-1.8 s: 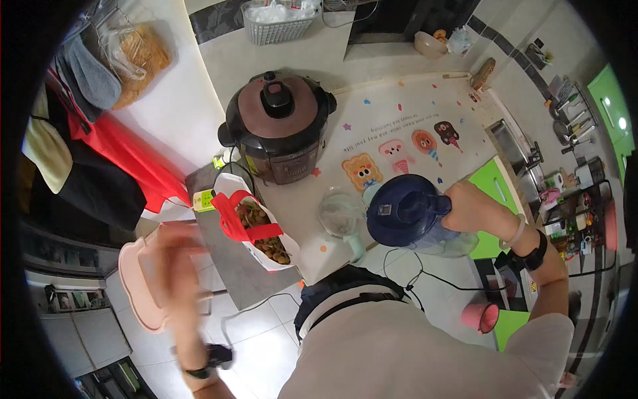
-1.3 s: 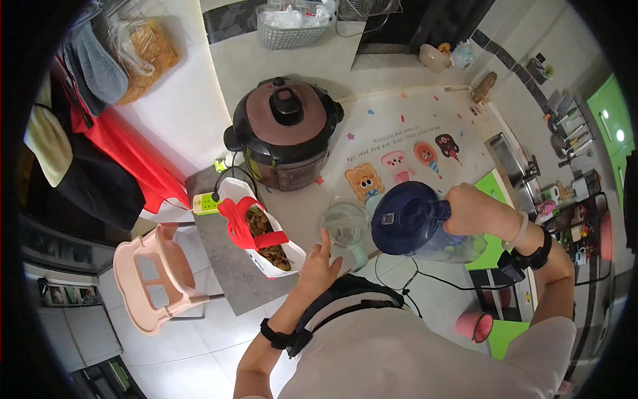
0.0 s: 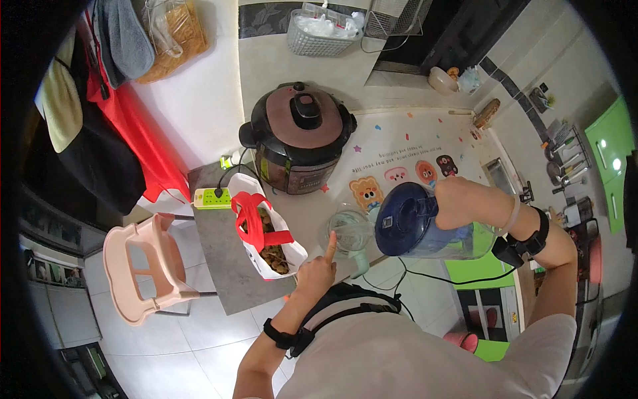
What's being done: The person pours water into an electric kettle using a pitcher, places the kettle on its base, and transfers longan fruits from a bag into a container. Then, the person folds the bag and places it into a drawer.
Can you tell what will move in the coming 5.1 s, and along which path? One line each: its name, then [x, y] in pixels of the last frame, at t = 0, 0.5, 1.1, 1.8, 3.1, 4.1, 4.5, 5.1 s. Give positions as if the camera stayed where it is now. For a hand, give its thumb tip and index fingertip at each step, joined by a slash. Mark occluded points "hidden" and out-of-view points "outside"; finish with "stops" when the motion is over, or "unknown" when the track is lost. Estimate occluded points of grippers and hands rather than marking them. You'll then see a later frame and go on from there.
water filter pitcher with dark blue lid: [424, 224] [418, 223] [412, 221] [413, 223] [421, 237] hidden hidden hidden
right hand: [452, 213]/[457, 209] [442, 212]/[448, 207] [433, 209]/[438, 201] [433, 210]/[438, 204] [460, 259]/[459, 250] unknown

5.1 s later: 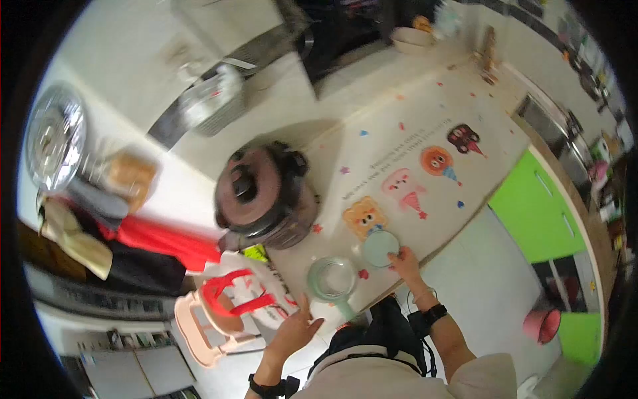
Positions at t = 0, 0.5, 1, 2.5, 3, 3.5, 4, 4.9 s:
glass kettle with mint green handle: [332, 280] [332, 280] [332, 280] [339, 281] [264, 378] outside outside outside
mint green kettle lid: [381, 248] [316, 287] [315, 283] [331, 273] [253, 378] outside outside outside
left hand: [320, 319]/[303, 295] [296, 362]/[290, 344] [287, 378]/[283, 361] [324, 365]/[319, 360] unknown
right hand: [390, 252]/[395, 251] [327, 310]/[319, 300] [310, 291]/[318, 271] [335, 309]/[337, 306] unknown

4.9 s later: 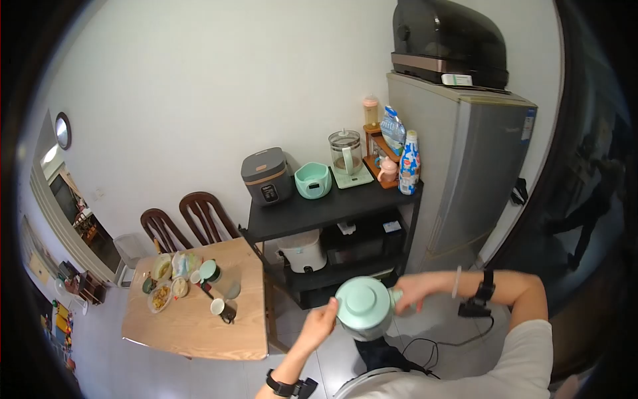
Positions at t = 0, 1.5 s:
glass kettle with mint green handle: [366, 315] [309, 158]
mint green kettle lid: [362, 300] [307, 144]
left hand: [333, 298]/[332, 323] [289, 134]/[294, 152]
right hand: [399, 310]/[401, 307] [328, 153]/[333, 152]

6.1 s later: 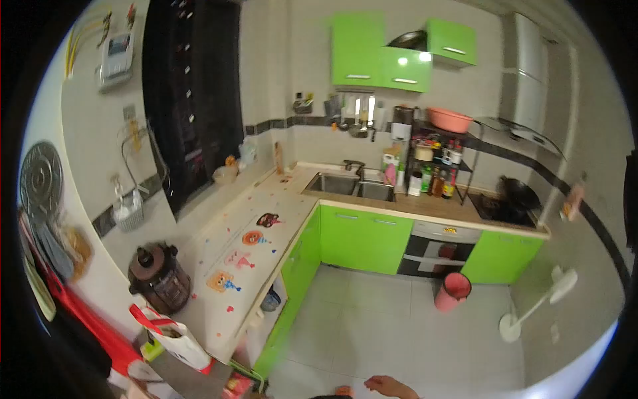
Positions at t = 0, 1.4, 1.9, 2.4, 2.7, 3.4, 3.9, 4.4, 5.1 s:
beige plastic container: [225, 175] [225, 175] [223, 179] [204, 278] [201, 283] [200, 274] stops
white bag with red handles: [177, 339] [177, 339] [177, 339] [177, 339] [163, 327] [152, 298] [202, 296] [197, 281] [193, 272]
left hand: outside [225, 317]/[226, 321] [267, 351]/[273, 354] [162, 334]/[154, 342] [139, 314]/[142, 315] [103, 242]/[100, 244] [154, 257]/[149, 265] [160, 269]/[145, 274] [159, 267]/[131, 265]
right hand: [367, 383]/[365, 384] [230, 194]/[233, 194] [223, 188]/[221, 186] [229, 269]/[221, 270] [224, 277]/[220, 278] [157, 275]/[142, 271] [224, 275]/[227, 278] [193, 304]/[195, 308] [209, 298]/[205, 301]

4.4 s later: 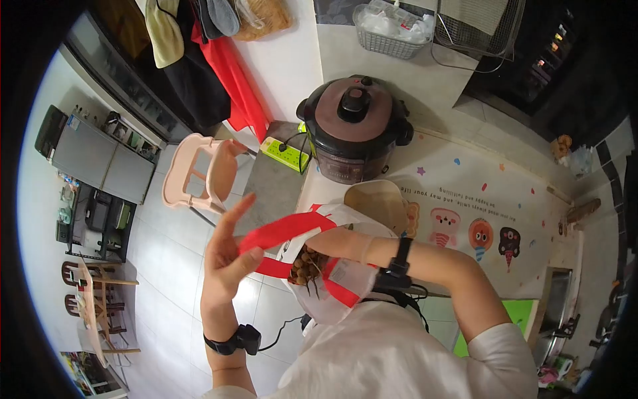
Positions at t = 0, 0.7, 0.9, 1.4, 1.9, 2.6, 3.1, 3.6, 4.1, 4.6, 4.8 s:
white bag with red handles: [334, 261] [338, 247] [342, 249] [343, 244] [361, 250] [397, 249] [368, 263] [344, 251] [330, 231] [337, 235] [331, 237]
small longan bunch: hidden hidden hidden hidden hidden hidden [370, 244] [398, 189] [386, 196] stops
left hand: [258, 247]/[246, 197] [265, 237]/[227, 165] [272, 248]/[239, 177] [277, 262]/[245, 194] [296, 268]/[268, 199] [371, 273]/[366, 239] [332, 256]/[349, 234] [286, 255]/[297, 221] [281, 266]/[290, 227] [294, 256]/[296, 217] [292, 260]/[293, 219]
right hand: [311, 243]/[310, 243] [342, 252]/[336, 246] [316, 249]/[313, 246] [309, 258]/[307, 257] [314, 266]/[312, 263] [321, 273]/[319, 271] [413, 249]/[416, 244] [426, 192]/[429, 199] [406, 185]/[410, 181] [316, 239]/[314, 233] [303, 244]/[304, 240]

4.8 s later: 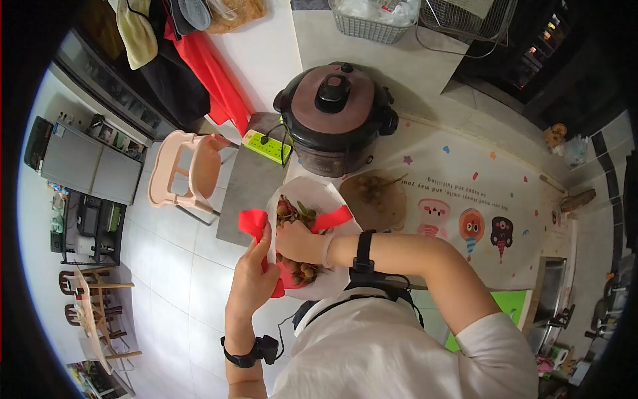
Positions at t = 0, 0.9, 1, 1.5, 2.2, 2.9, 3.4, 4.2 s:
white bag with red handles: [309, 239] [319, 251] [314, 253] [297, 264] [291, 251] [314, 250] [326, 257] [307, 259]
large longan bunch: [296, 244] [298, 241] [302, 256] [330, 222] [371, 189] [372, 198] stops
medium longan bunch: hidden hidden hidden [294, 264] [301, 261] [308, 251] [300, 254] [305, 260]
left hand: [269, 266]/[267, 223] [274, 257]/[275, 217] [268, 260]/[270, 219] [262, 259]/[265, 219] [230, 271]/[234, 232] [252, 270]/[259, 229] [278, 276]/[284, 232] [270, 280]/[275, 241]
right hand: [284, 244]/[286, 239] [327, 258]/[320, 249] [339, 259]/[331, 251] [423, 210]/[438, 205] [396, 179]/[404, 180] [393, 202]/[396, 197] [328, 270]/[328, 265] [307, 243]/[299, 241]

